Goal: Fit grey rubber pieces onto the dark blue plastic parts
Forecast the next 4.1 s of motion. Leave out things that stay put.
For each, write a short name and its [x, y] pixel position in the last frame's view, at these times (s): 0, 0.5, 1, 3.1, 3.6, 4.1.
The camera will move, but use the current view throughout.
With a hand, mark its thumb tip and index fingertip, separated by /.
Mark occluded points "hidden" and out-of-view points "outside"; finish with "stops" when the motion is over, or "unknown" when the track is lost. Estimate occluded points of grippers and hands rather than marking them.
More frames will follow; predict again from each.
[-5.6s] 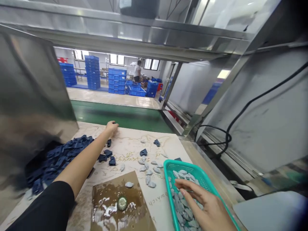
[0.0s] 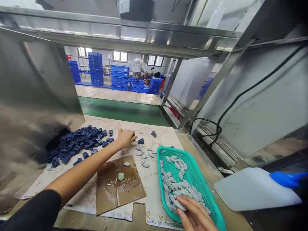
grey rubber piece: hidden [172, 198] [132, 180] hidden [111, 168] [117, 169]
dark blue plastic part: [77, 162] [77, 162] [75, 172] hidden hidden hidden
left hand: [136, 130]/[135, 131] [119, 149]/[121, 137] [77, 175]/[81, 169] outside unknown

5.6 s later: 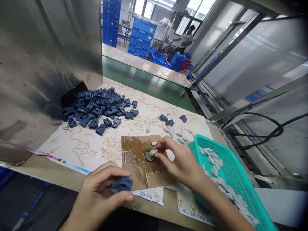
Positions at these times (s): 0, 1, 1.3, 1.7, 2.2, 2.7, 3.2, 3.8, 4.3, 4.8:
grey rubber piece: [154, 152] [156, 154] [159, 154] [153, 175] [153, 180] [148, 186] [141, 186] [132, 123] [127, 84] [127, 84]
dark blue plastic part: [122, 185] [113, 173] [112, 173] [110, 183] [113, 185] hidden hidden [156, 88] [151, 80] [151, 80]
grey rubber piece: hidden hidden hidden hidden hidden hidden hidden hidden [212, 168] [193, 114]
left hand: [133, 194]/[131, 179] [126, 179]/[126, 172] [128, 179]/[130, 173] [135, 188]/[133, 177] [138, 188]/[134, 180] [148, 208]/[148, 199] [152, 224]/[148, 212] [151, 88]/[147, 89] [140, 117]/[141, 114] [147, 95]/[146, 92]
right hand: [159, 152]/[158, 151] [156, 153]/[159, 153] [156, 155]/[162, 152] [144, 175]/[158, 160] [145, 181]/[156, 166] [162, 206]/[155, 215] [161, 219]/outside [218, 173]/[201, 167] [214, 169]/[207, 170] [194, 114]/[188, 113]

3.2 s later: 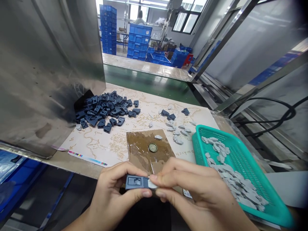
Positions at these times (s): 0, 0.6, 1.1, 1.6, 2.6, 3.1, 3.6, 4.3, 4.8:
grey rubber piece: [152, 184] [137, 124] [129, 88] [129, 88] [129, 88] [129, 88] [129, 88] [129, 88] hidden
dark blue plastic part: [137, 182] [152, 87] [145, 81] [145, 81] [145, 81] [145, 81] [145, 81] [145, 81] hidden
grey rubber piece: hidden hidden [217, 156] [183, 105] [191, 150] [175, 149] [164, 147] [154, 144] [153, 145]
left hand: [152, 190]/[149, 182] [149, 88]/[146, 89] [142, 115]/[142, 112] [147, 95]/[146, 92] [137, 118]/[138, 113] [123, 125]/[131, 110] unknown
right hand: [158, 184]/[149, 190] [222, 160]/[206, 156] [218, 157]/[211, 158] [183, 104]/[181, 104] [197, 151]/[188, 141] [180, 152]/[174, 145] unknown

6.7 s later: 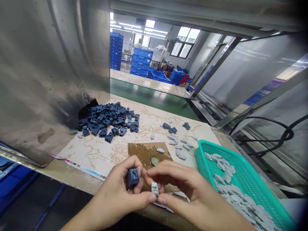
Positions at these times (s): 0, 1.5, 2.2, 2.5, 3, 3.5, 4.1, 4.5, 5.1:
grey rubber piece: [155, 189] [159, 152] [156, 156] [155, 157] [156, 158] [149, 168] [143, 176] [151, 180] [146, 105]
dark blue plastic part: [133, 178] [132, 169] [132, 172] [133, 175] [132, 173] [132, 177] [132, 182] [135, 181] [143, 103]
left hand: [155, 193]/[138, 179] [136, 175]/[139, 162] [134, 175]/[135, 165] [137, 178]/[136, 169] [137, 177]/[137, 168] [139, 180]/[140, 172] [141, 183]/[142, 180] [142, 180]/[149, 175] [148, 99]/[146, 96]
right hand: [158, 194]/[149, 174] [162, 153]/[156, 154] [160, 157]/[156, 149] [160, 157]/[155, 149] [160, 158]/[157, 151] [152, 167]/[159, 149] [143, 176]/[150, 156] [150, 181]/[152, 149] [225, 180]/[212, 175]

